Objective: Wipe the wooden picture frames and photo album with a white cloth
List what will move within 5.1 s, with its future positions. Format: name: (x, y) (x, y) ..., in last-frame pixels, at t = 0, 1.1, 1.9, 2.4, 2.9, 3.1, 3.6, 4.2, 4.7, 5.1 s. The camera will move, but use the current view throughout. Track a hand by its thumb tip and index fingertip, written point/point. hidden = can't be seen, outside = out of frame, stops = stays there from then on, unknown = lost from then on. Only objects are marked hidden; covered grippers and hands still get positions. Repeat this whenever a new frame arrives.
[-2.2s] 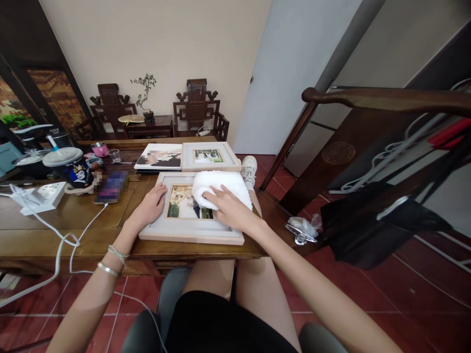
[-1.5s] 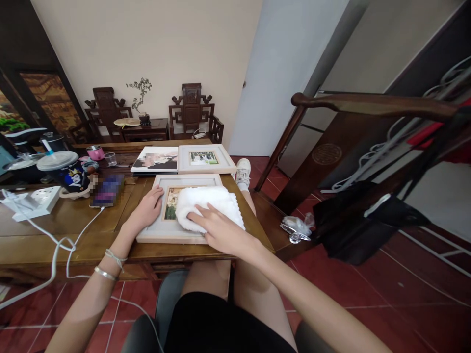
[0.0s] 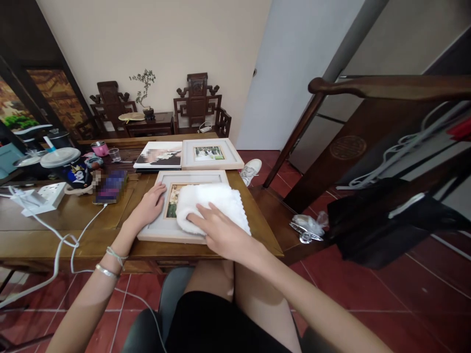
fluffy white cloth: (211, 208) (230, 208) (237, 213) (208, 215) (236, 183) (235, 182) (196, 172) (196, 212) (174, 170) (207, 171)
right hand: (213, 230)/(188, 220) (237, 231)/(212, 229) (244, 240)/(218, 233) (203, 237)/(185, 232) (235, 199)/(220, 194) (233, 201)/(218, 197) (187, 185)/(179, 179) (188, 233)/(183, 235) (176, 182)/(164, 180) (202, 183)/(195, 184)

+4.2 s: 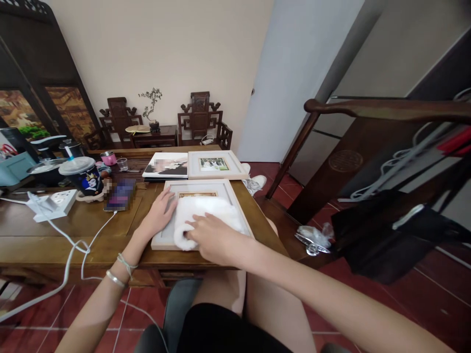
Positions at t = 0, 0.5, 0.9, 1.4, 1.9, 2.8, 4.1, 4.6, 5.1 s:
fluffy white cloth: (207, 220) (184, 178) (214, 181) (248, 215) (229, 183) (225, 188) (222, 196) (226, 208) (222, 195)
left hand: (176, 201)/(176, 193) (173, 205)/(179, 198) (167, 206)/(177, 198) (167, 207)/(176, 197) (176, 205)/(175, 200) stops
right hand: (199, 240)/(193, 242) (185, 190)/(173, 188) (210, 192)/(202, 193) (260, 230)/(240, 238) (226, 197)/(214, 188) (224, 203)/(207, 194) (219, 211)/(203, 205) (228, 226)/(207, 218) (220, 211)/(204, 204)

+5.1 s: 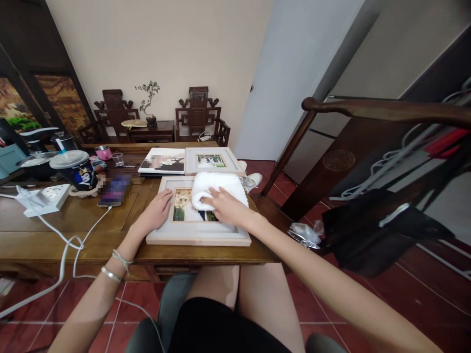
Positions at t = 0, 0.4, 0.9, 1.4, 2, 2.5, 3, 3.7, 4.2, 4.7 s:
fluffy white cloth: (219, 192) (223, 202) (220, 194) (220, 195) (223, 207) (217, 185) (223, 212) (210, 181) (212, 216) (208, 187)
right hand: (216, 208)/(200, 201) (238, 214)/(209, 207) (222, 207)/(202, 206) (223, 212)/(201, 202) (229, 222)/(207, 222) (218, 201)/(200, 191) (230, 229)/(206, 229) (208, 196)/(192, 190) (219, 235)/(191, 232) (208, 202)/(188, 198)

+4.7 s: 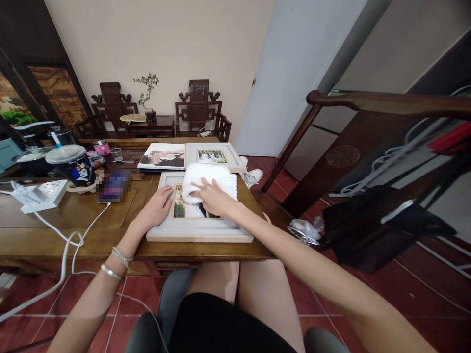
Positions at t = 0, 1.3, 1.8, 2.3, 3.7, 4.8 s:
fluffy white cloth: (209, 183) (205, 211) (191, 183) (219, 210) (231, 212) (193, 173)
left hand: (173, 198)/(175, 191) (171, 197)/(176, 191) (167, 187)/(169, 177) (175, 195)/(177, 191) (170, 198)/(174, 190) (170, 198)/(175, 191)
right hand: (209, 199)/(189, 194) (213, 225)/(187, 229) (184, 201)/(170, 199) (221, 228)/(203, 234) (235, 236)/(208, 234) (187, 189)/(178, 186)

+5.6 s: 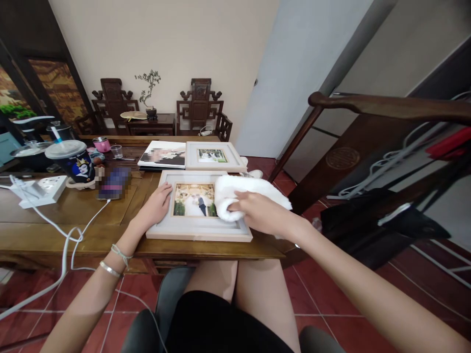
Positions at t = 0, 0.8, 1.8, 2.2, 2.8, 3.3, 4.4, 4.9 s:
fluffy white cloth: (248, 198) (242, 193) (229, 194) (225, 210) (222, 193) (220, 193) (205, 186) (203, 197)
right hand: (251, 213)/(233, 218) (243, 208)/(224, 206) (223, 211)/(209, 206) (228, 228)/(204, 220) (225, 209)/(202, 206) (223, 211)/(199, 202) (205, 201)/(183, 195) (204, 212)/(181, 212)

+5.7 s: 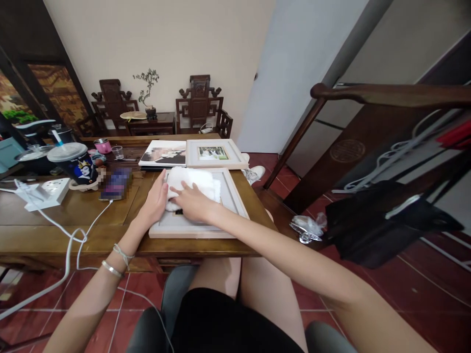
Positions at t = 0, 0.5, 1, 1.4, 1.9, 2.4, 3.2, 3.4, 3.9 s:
fluffy white cloth: (193, 187) (200, 210) (231, 208) (206, 208) (215, 209) (259, 208) (251, 189) (260, 205) (246, 184)
left hand: (166, 184)/(167, 170) (172, 194)/(177, 187) stops
right hand: (185, 205)/(171, 203) (201, 227)/(184, 233) (229, 224)/(216, 232) (202, 227)/(187, 229) (205, 228)/(195, 231) (250, 229)/(233, 232) (253, 206)/(234, 209) (269, 227)/(243, 230) (249, 198)/(228, 199)

